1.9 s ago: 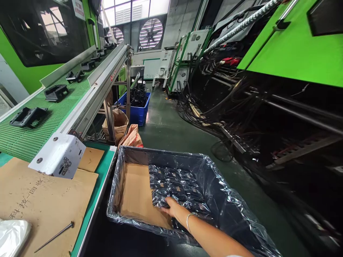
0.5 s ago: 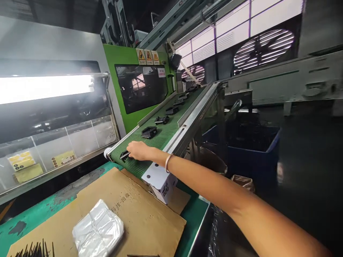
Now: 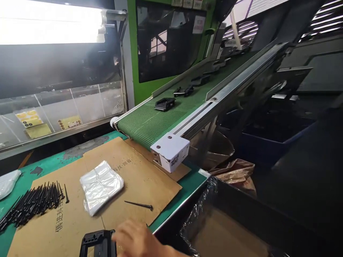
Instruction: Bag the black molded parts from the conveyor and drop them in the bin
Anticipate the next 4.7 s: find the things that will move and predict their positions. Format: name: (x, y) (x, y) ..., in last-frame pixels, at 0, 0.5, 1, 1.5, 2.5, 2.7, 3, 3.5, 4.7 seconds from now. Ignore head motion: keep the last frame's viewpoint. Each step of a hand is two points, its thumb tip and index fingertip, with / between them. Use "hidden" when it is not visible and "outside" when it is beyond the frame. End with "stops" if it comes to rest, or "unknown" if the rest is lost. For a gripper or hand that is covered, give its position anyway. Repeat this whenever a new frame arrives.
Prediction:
black molded frame part: (123, 174) outside outside outside outside outside outside outside outside
thin black plastic rod: (139, 204) (126, 220) outside (125, 242) outside outside outside hidden outside
right hand: (120, 231)/(119, 226) (129, 220)/(132, 235) outside (125, 243)/outside outside outside outside outside outside

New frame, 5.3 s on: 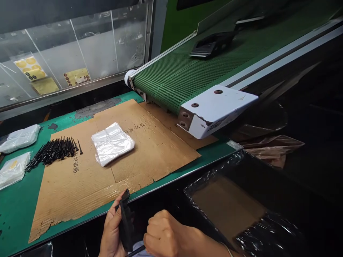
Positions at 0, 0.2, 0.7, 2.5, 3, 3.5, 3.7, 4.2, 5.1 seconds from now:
black molded frame part: (126, 221) (130, 221) (130, 223) (122, 188) (118, 182) stops
thin black plastic rod: (140, 249) (147, 224) (140, 206) (149, 165) stops
clear plastic bag: hidden hidden hidden hidden hidden (113, 142) (113, 142) (112, 142) (117, 183)
left hand: (125, 203)/(124, 192) (124, 203)/(121, 189) (124, 211)/(121, 192) (122, 207)/(129, 205) unknown
right hand: (148, 242)/(156, 252) (151, 228)/(153, 241) (144, 205)/(147, 220) (125, 175)/(123, 175) (119, 164)/(117, 165) (105, 151)/(107, 149) (106, 150)/(107, 148) (103, 137)/(104, 136) (117, 184)/(126, 186)

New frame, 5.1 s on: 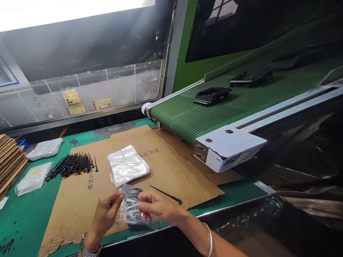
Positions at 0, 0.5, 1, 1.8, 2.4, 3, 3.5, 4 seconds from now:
black molded frame part: (137, 208) (137, 208) (137, 208) (135, 207) (149, 240) (139, 244) (131, 212) (140, 223)
clear plastic bag: (134, 208) (138, 216) (138, 212) (115, 208) (123, 209) (125, 207) (133, 211) (142, 226)
left hand: (123, 196)/(127, 196) (123, 201)/(127, 198) (125, 205)/(124, 212) (102, 215)/(106, 208) (113, 214)/(116, 206) (125, 219)/(126, 213) (141, 228)/(144, 218) (142, 254)/(137, 221)
right hand: (137, 206)/(143, 212) (144, 222)/(155, 225) (136, 213)/(150, 222) (137, 207)/(134, 203) (163, 234)/(162, 237) (147, 234)/(144, 238) (146, 218)/(146, 213) (149, 211)/(146, 207)

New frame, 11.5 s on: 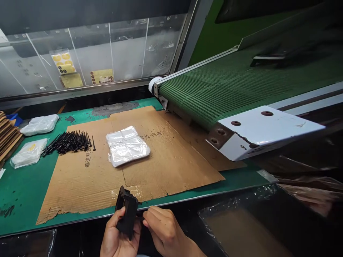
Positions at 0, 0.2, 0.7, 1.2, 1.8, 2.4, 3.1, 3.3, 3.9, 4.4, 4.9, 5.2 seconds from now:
black molded frame part: (126, 212) (134, 222) (134, 228) (134, 231) (142, 241) outside (138, 255) (140, 255) (138, 252) (142, 242) (134, 228) (138, 239)
thin black plastic rod: (142, 216) (149, 202) (147, 224) outside (148, 214) (151, 226) (157, 245) (158, 242) (154, 255) (155, 243) (160, 246) (143, 227)
left hand: (124, 207)/(124, 209) (132, 214)/(132, 213) (135, 221)/(134, 212) (136, 223)/(134, 215) (140, 235)/(137, 207) (143, 252)/(146, 229) (134, 247)/(141, 224) (137, 246)/(142, 223) (137, 243)/(140, 223) (142, 229)/(139, 206) (131, 206)/(128, 193) (135, 217)/(135, 199)
right hand: (146, 216)/(147, 231) (151, 204)/(154, 219) (149, 229)/(153, 243) (153, 256)/outside (153, 219)/(160, 237) (151, 238)/(164, 255) (166, 249)/outside (159, 253)/(149, 252) outside outside/(151, 249) (169, 256)/(157, 253) (152, 230)/(154, 243)

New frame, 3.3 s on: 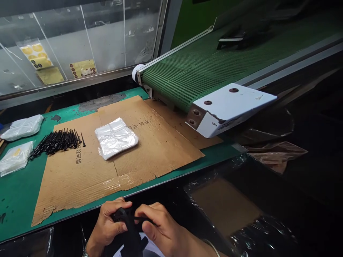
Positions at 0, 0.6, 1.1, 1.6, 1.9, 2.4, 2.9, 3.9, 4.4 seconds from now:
black molded frame part: (130, 233) (129, 231) (132, 222) (125, 211) (129, 220) (127, 217) (126, 216) (116, 206) (127, 171)
thin black plastic rod: (143, 218) (140, 230) (140, 219) (144, 221) (129, 209) (140, 211) (135, 194) (162, 157) (162, 157)
left hand: (127, 226)/(132, 205) (127, 223)/(131, 206) (131, 211)/(129, 191) (120, 192)/(119, 181) (125, 202)/(125, 186) (121, 198)/(120, 184) (122, 202)/(124, 186) (119, 195)/(121, 190) unknown
right hand: (144, 227)/(138, 229) (143, 234)/(154, 243) (142, 235)/(140, 226) (152, 228)/(145, 228) (139, 209)/(143, 220) (145, 217)/(150, 231) (141, 195)/(145, 209) (130, 241)/(124, 201) (121, 157)/(120, 156)

